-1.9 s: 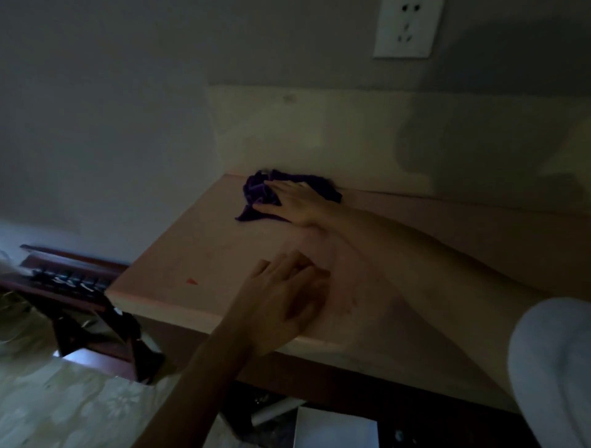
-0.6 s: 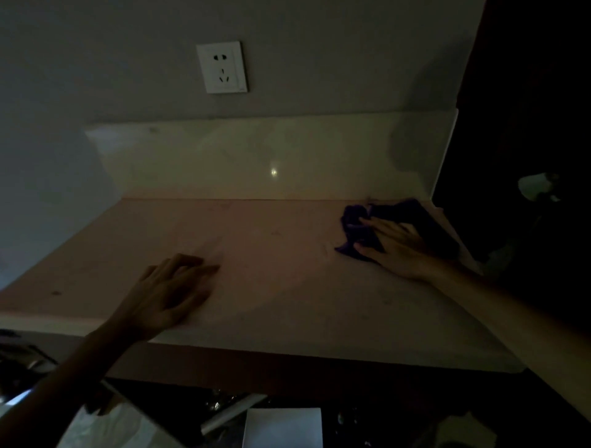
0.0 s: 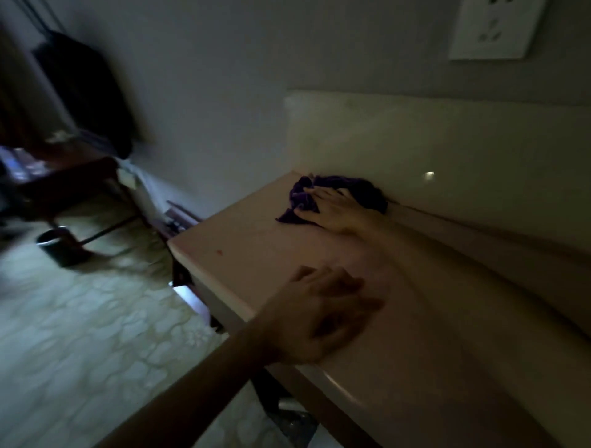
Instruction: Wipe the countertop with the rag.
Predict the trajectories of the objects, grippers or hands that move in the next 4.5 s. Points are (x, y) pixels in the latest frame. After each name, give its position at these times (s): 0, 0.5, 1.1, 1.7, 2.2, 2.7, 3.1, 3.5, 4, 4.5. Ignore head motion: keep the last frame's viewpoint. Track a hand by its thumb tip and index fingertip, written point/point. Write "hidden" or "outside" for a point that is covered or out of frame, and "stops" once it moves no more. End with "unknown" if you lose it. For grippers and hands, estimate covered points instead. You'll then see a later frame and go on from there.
purple rag: (331, 197) (286, 189) (580, 299) outside outside (254, 239) (208, 231) (252, 258) outside outside
left hand: (357, 316)/(379, 292) (347, 314)/(373, 294) (357, 323)/(367, 302) (351, 324)/(361, 294) (328, 310)/(341, 299) (166, 210)/(185, 206) (140, 204)/(154, 198) (188, 227)/(204, 220) (437, 383)/(447, 345) outside/(539, 424)
right hand: (296, 210)/(307, 190) (257, 209)/(266, 187) (512, 319)/(517, 272) outside (487, 408)/(510, 365) (197, 238)/(223, 220) (168, 256)/(168, 222) (210, 288)/(221, 249) (574, 430)/outside outside

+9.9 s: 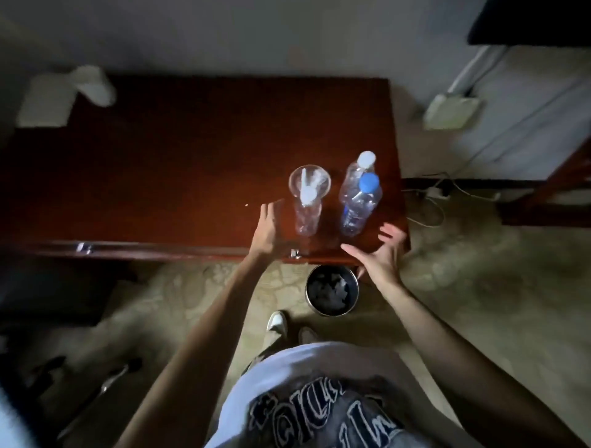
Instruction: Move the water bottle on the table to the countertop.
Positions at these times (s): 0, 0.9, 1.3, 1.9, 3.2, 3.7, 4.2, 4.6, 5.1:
blue-capped water bottle: (359, 207) (517, 311) outside outside outside outside outside outside outside
white-capped clear water bottle: (307, 212) (484, 240) outside outside outside outside outside outside outside
left hand: (310, 248)/(285, 209) (501, 254)/(495, 226) outside outside outside outside outside outside outside
right hand: (343, 247)/(382, 228) (503, 298)/(532, 305) outside outside outside outside outside outside outside

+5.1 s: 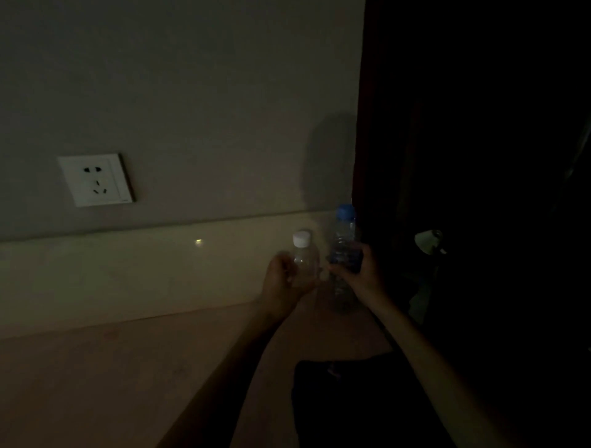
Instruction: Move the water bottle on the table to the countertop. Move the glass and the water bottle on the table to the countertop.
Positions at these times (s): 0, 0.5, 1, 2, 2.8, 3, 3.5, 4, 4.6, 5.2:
blue-capped water bottle: (344, 259) (347, 261) (342, 265) (322, 330) hidden hidden hidden hidden hidden hidden
left hand: (307, 290)/(293, 274) (315, 296)/(279, 261) (275, 304)/(235, 271) outside unknown
right hand: (331, 267)/(350, 247) (333, 276)/(349, 252) (335, 275)/(351, 255) outside outside outside outside unknown

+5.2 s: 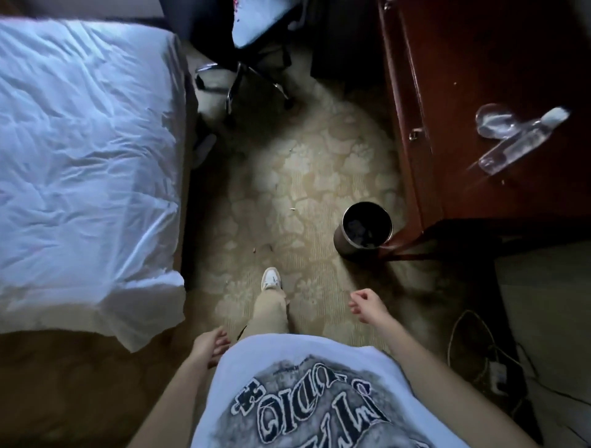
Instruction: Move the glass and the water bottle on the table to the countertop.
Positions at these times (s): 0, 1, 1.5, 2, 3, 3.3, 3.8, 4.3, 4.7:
white-capped clear water bottle: (520, 143) (520, 143) (511, 164) (442, 225) outside outside hidden hidden hidden
clear shallow glass: (496, 122) (496, 122) (494, 151) (492, 187) outside outside hidden hidden hidden
left hand: (223, 330)/(225, 339) (489, 73)/(479, 76) unknown
right hand: (352, 295)/(352, 299) (525, 106)/(558, 147) (520, 135)/(527, 164) (467, 203)/(446, 236) outside outside unknown

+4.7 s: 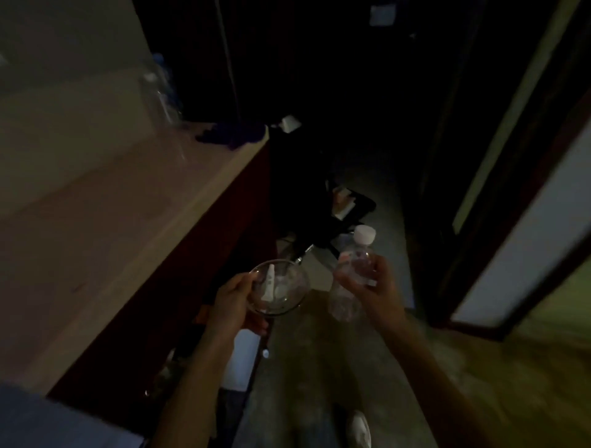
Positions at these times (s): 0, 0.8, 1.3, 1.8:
white-capped clear water bottle: (353, 274) (168, 96) (137, 108) (140, 103)
clear shallow glass: (277, 287) (170, 180) (131, 141) (135, 139)
right hand: (340, 274)/(355, 258) (159, 102)/(166, 94) (132, 113)/(135, 101) (142, 113)/(152, 103)

